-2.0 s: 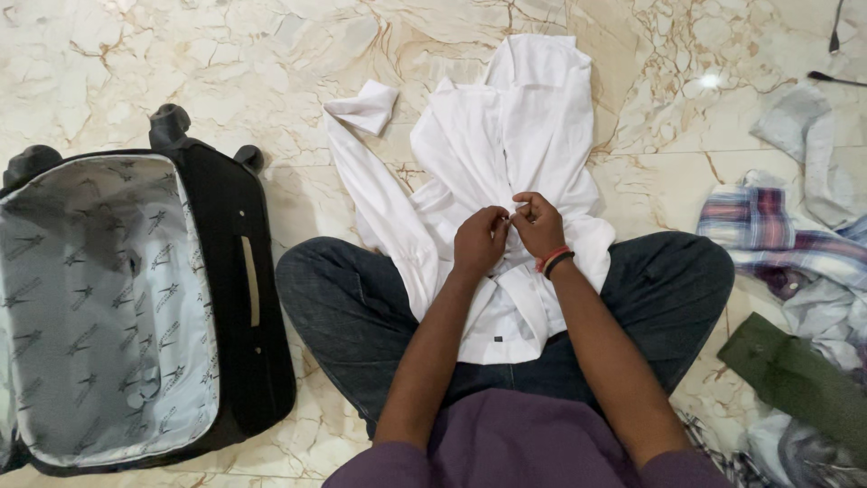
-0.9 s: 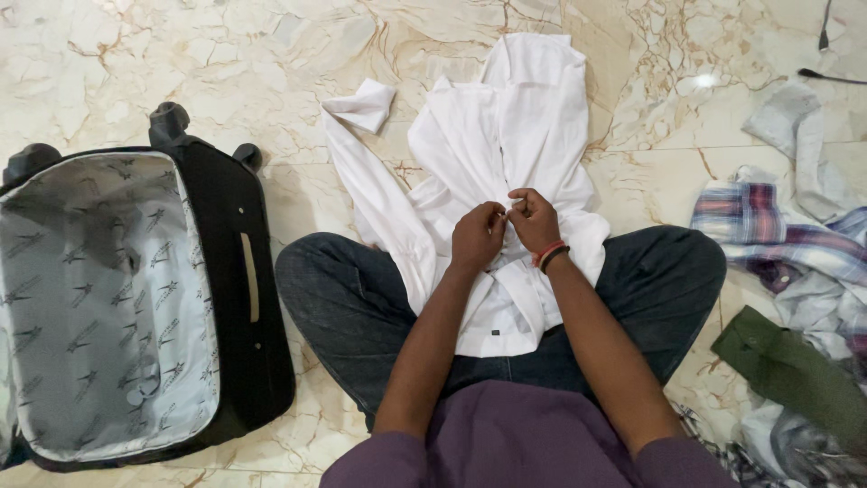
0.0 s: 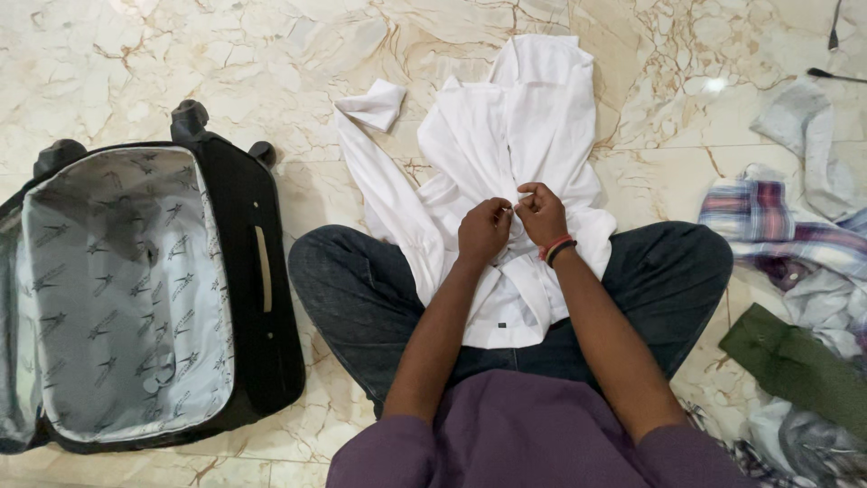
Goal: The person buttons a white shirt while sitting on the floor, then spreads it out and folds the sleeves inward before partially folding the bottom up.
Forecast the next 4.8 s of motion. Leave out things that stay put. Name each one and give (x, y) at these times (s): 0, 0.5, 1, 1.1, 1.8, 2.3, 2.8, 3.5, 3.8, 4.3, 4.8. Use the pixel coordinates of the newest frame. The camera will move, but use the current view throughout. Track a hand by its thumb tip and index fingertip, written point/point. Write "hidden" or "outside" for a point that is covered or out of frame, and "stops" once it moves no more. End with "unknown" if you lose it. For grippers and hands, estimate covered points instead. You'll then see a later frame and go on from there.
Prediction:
white button-up shirt: (508, 190) (508, 191) (509, 188) (509, 189) (510, 189) (508, 190) (510, 192) (505, 190) (502, 201) (501, 210) (488, 198)
left hand: (510, 212)/(508, 205) (510, 211)/(508, 207) (509, 209)/(507, 206) (509, 210)/(507, 206) (505, 204)/(505, 209) (507, 211)/(504, 209) (511, 227)/(509, 224) (469, 134)/(463, 115) (480, 136)/(475, 101) (466, 151)/(470, 124) (419, 55)/(415, 63)
right hand: (517, 206)/(520, 191) (517, 206)/(519, 193) (517, 205)/(520, 191) (517, 206)/(520, 192) (516, 204)/(519, 191) (514, 208)/(516, 192) (526, 205)/(524, 187) (538, 138)/(538, 121) (517, 140)/(514, 120) (510, 154)/(508, 145) (523, 80)/(525, 83)

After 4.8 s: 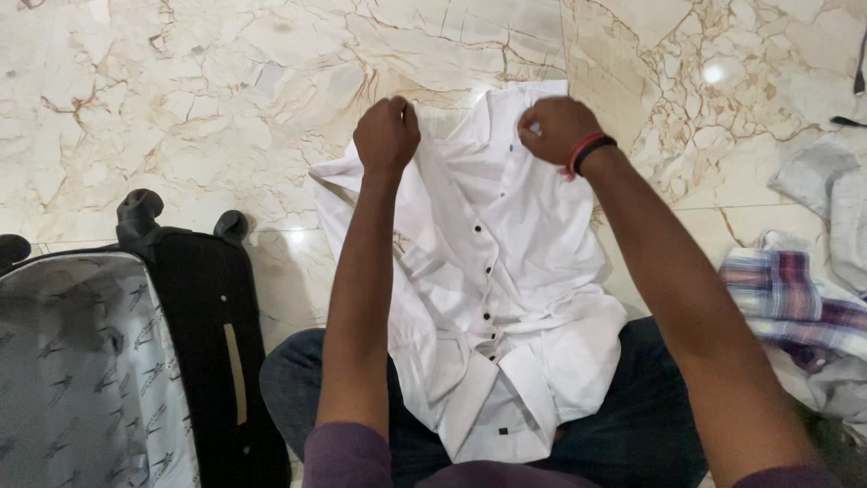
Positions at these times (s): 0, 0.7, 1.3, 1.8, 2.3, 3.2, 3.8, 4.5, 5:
white button-up shirt: (488, 264) (497, 240) (508, 232) (493, 224) (502, 238) (508, 81) (498, 140) (491, 268) (490, 346)
left hand: (409, 106)/(405, 114) (398, 312)/(405, 257) (389, 299)/(376, 287) (337, 343)/(327, 296) (320, 196)/(305, 197) (254, 83)/(259, 52) (369, 270)/(366, 258) (301, 421)/(318, 386) (416, 376)/(413, 317)
right hand: (526, 135)/(528, 136) (567, 287)/(552, 243) (598, 376)/(577, 336) (611, 328)/(593, 312) (648, 220)/(664, 213) (650, 171)/(651, 177) (608, 261)/(605, 250) (715, 405)/(690, 378) (623, 422)/(585, 375)

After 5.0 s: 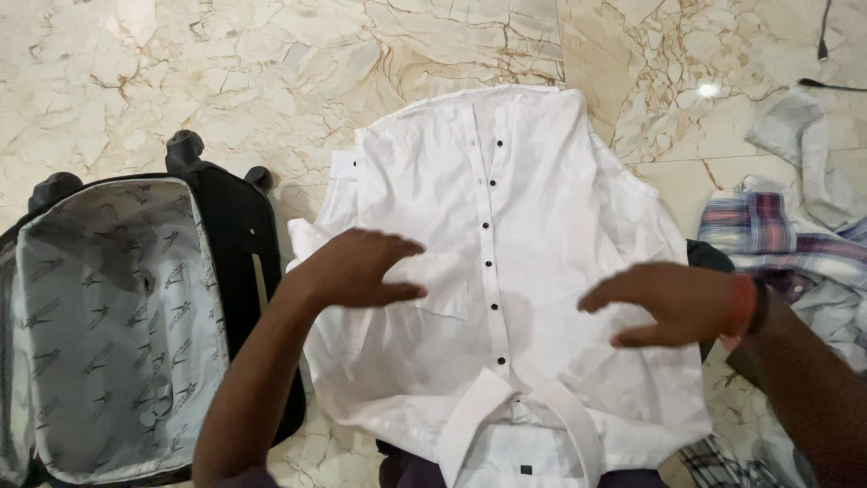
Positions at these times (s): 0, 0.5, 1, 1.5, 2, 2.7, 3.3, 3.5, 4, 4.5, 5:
left hand: (423, 295)/(421, 250) (496, 197)/(483, 183) (494, 219)/(489, 193) (494, 209)/(487, 203) (490, 201)/(479, 197) (484, 190)/(481, 191) (493, 201)/(479, 193) (487, 201)/(477, 195) (483, 193)/(483, 190) (487, 198)/(489, 195) (488, 198)/(490, 197)
right hand: (614, 337)/(579, 303) (504, 200)/(497, 193) (506, 208)/(495, 193) (503, 203)/(499, 187) (502, 198)/(496, 188) (497, 198)/(500, 194) (498, 198)/(501, 198) (498, 199)/(501, 199) (502, 195)/(506, 192) stops

